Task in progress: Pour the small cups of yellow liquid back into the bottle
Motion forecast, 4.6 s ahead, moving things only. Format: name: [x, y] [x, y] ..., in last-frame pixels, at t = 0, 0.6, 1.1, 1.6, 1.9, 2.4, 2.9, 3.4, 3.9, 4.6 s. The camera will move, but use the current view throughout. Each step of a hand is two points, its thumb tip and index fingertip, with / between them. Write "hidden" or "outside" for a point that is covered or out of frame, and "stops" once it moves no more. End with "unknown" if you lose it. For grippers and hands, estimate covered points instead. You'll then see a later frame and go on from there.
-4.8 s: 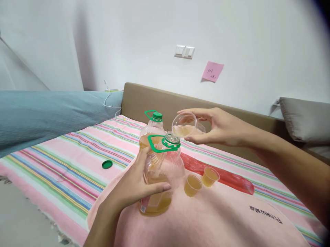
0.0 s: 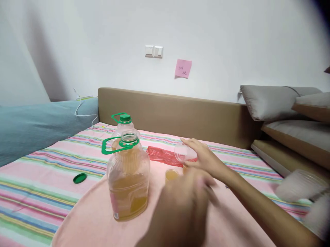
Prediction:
small clear plastic cup: [185, 152] [179, 157] [178, 161] [177, 160] [178, 160] stops
left hand: [194, 181]/[203, 180] [181, 173]/[171, 153] [176, 172]/[166, 155] [177, 174]/[165, 150] [178, 174]/[165, 149] [178, 175]/[170, 152] [178, 175]/[170, 149] [180, 175]/[166, 150] [182, 175]/[170, 153] [178, 174]/[164, 150]
right hand: [183, 160]/[179, 140] [184, 163]/[172, 158] [184, 168]/[178, 148] [183, 158]/[177, 146] [184, 157]/[182, 142] [181, 155]/[179, 143] [182, 154]/[180, 145] [177, 158]/[174, 148] stops

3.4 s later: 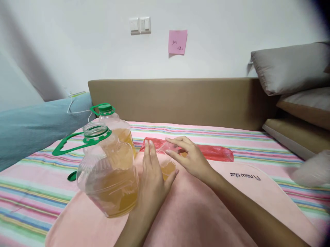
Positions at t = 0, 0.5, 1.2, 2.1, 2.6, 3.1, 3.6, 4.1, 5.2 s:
left hand: [174, 168]/[153, 143] [175, 168]/[159, 145] [171, 167]/[151, 143] [172, 167]/[161, 148] [164, 164]/[162, 151] [163, 163]/[158, 143] [165, 165]/[162, 151] [165, 166]/[152, 142] [165, 167]/[156, 142]
right hand: [167, 150]/[164, 139] [167, 149]/[166, 141] [168, 149]/[165, 141] [171, 147]/[169, 136] [171, 148]/[169, 137] [170, 148]/[181, 122] [167, 152]/[166, 135] [164, 156]/[162, 140] [171, 150]/[175, 130]

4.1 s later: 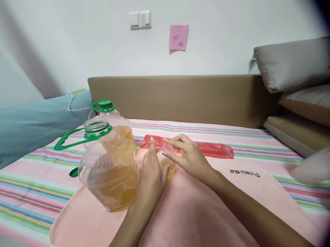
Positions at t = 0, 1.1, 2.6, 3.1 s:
small clear plastic cup: [168, 151] [169, 149] [199, 148] [213, 184]
left hand: [165, 163]/[152, 139] [165, 163]/[156, 139] [209, 185]/[205, 179] [221, 201]/[210, 188]
right hand: [164, 152]/[163, 137] [172, 146]/[175, 127] [217, 151]/[212, 153] [235, 197]/[227, 179]

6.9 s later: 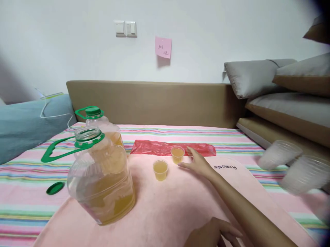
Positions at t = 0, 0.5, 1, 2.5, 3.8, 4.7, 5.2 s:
small clear plastic cup: [177, 155] [177, 156] [178, 154] [96, 136] [90, 131] [81, 127] [88, 122]
right hand: [179, 164]/[185, 147] [174, 159]/[178, 149] [175, 154]/[181, 146] [97, 134]/[112, 118] [91, 139]/[102, 112] [89, 140]/[91, 111] [97, 139]/[95, 108]

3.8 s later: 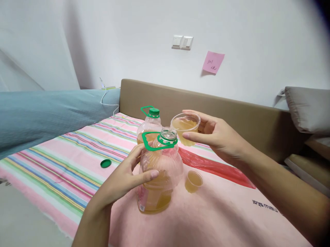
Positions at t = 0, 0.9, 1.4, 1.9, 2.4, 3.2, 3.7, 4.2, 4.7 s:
small clear plastic cup: [187, 129] [185, 125] [185, 121] [184, 120] [184, 120] [182, 119] [173, 118] [167, 120] [168, 120]
right hand: [182, 136]/[181, 113] [181, 136]/[178, 111] [182, 136]/[176, 109] [182, 136]/[175, 108] [182, 135]/[172, 110] [179, 134]/[166, 107] [180, 128]/[155, 116] [170, 126]/[148, 135] [170, 125]/[152, 134]

